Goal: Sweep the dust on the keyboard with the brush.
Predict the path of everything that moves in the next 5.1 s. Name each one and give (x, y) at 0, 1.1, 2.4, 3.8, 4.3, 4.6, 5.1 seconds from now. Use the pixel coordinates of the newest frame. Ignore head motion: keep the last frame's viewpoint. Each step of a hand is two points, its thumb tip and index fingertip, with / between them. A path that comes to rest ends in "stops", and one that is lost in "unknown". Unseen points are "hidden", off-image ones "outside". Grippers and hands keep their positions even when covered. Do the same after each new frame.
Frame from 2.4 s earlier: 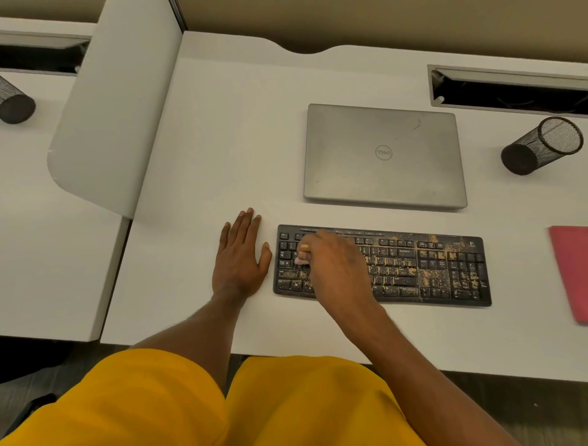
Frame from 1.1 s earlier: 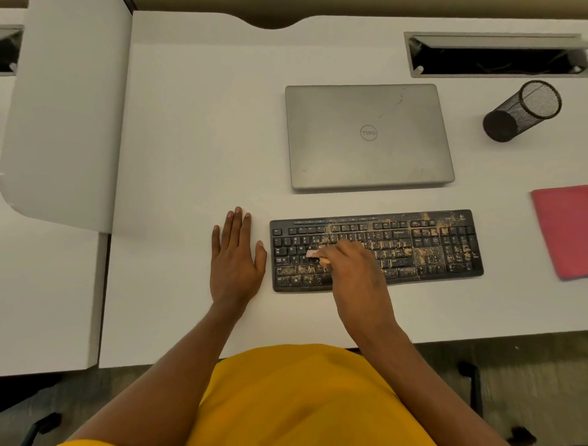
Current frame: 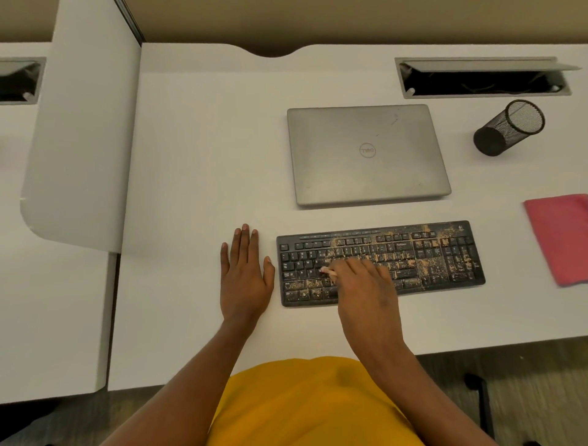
small wooden brush with pink bristles: (328, 271) (303, 278) (295, 263) (292, 285) (288, 282) (318, 274) (318, 276)
right hand: (337, 279)/(329, 272) (313, 287)/(310, 286) (303, 264)/(295, 259) (299, 289)/(284, 278) (294, 284)/(284, 275) (327, 287)/(318, 276) (331, 275)/(319, 269)

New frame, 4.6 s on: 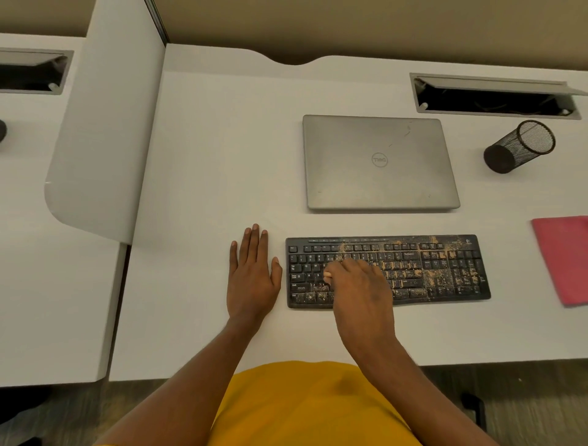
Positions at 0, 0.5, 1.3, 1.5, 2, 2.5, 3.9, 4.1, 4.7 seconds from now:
small wooden brush with pink bristles: (327, 277) (327, 278) (331, 256) (323, 260) (324, 264) (337, 256) (348, 257) (344, 266) (326, 259)
right hand: (335, 290)/(327, 279) (340, 278)/(329, 271) (337, 252)/(330, 257) (330, 258)/(324, 265) (330, 263)/(324, 268) (343, 256)/(336, 262) (353, 256)/(347, 262) (350, 264)/(345, 272) (339, 256)/(327, 254)

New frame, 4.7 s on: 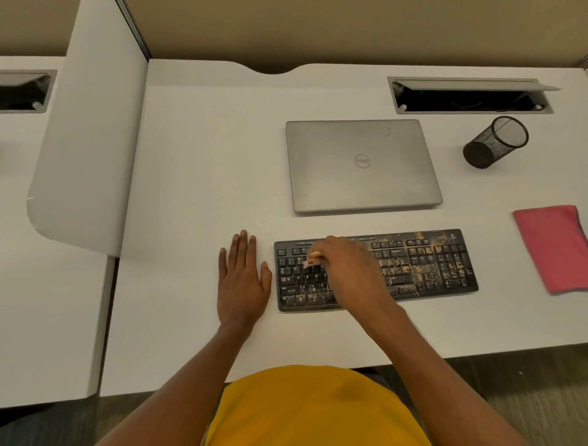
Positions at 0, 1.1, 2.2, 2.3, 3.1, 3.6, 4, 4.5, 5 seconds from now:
small wooden brush with pink bristles: (312, 259) (305, 251) (294, 273) (311, 270) (294, 281) (320, 281) (314, 284) (303, 271) (310, 275)
right hand: (325, 256)/(313, 255) (318, 252)/(303, 242) (307, 273)/(292, 263) (322, 272)/(306, 263) (301, 273)/(290, 269) (325, 282)/(308, 273) (327, 281)/(315, 276) (306, 272)/(299, 267) (314, 274)/(309, 277)

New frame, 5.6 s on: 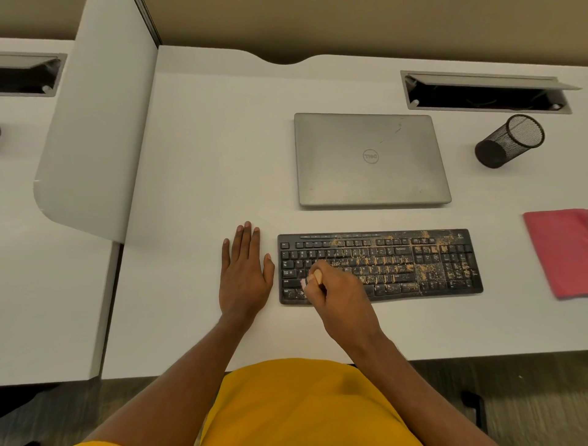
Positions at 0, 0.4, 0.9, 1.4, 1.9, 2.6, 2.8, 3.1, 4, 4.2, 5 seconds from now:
small wooden brush with pink bristles: (312, 280) (311, 273) (320, 276) (323, 281) (341, 268) (334, 279) (335, 274) (347, 271) (336, 287) (306, 279) (289, 275)
right hand: (311, 273)/(310, 280) (312, 273)/(309, 278) (323, 277)/(318, 277) (325, 275)/(321, 282) (346, 268)/(338, 268) (339, 276)/(332, 280) (340, 276)/(333, 280) (353, 272)/(345, 274) (335, 280)/(328, 282) (306, 279)/(298, 271) (296, 274)/(285, 266)

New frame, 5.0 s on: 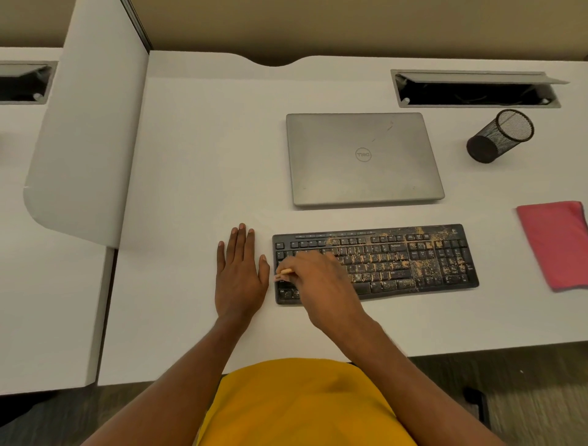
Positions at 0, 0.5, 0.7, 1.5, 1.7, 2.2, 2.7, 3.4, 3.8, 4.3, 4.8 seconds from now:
small wooden brush with pink bristles: (284, 274) (293, 273) (297, 274) (331, 279) (305, 281) (320, 276) (313, 290) (312, 290) (298, 296) stops
right hand: (290, 274)/(279, 266) (301, 269)/(288, 263) (305, 272)/(292, 263) (340, 278)/(328, 268) (312, 274)/(300, 270) (320, 271)/(313, 273) (317, 279)/(316, 287) (315, 284)/(308, 281) (299, 294)/(297, 297) (298, 293)/(295, 292) (300, 297)/(296, 299)

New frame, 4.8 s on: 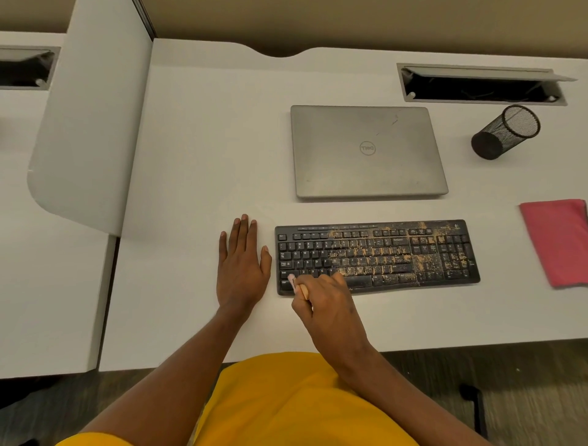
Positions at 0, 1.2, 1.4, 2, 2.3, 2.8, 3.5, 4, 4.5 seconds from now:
small wooden brush with pink bristles: (300, 288) (311, 281) (300, 295) (293, 291) (298, 304) (315, 303) (361, 305) (360, 304) (327, 291)
right hand: (302, 287)/(298, 289) (311, 290)/(308, 281) (301, 295)/(296, 288) (296, 293)/(290, 283) (299, 305)/(294, 300) (327, 310)/(321, 298) (370, 311)/(364, 299) (370, 312)/(365, 299) (331, 300)/(329, 287)

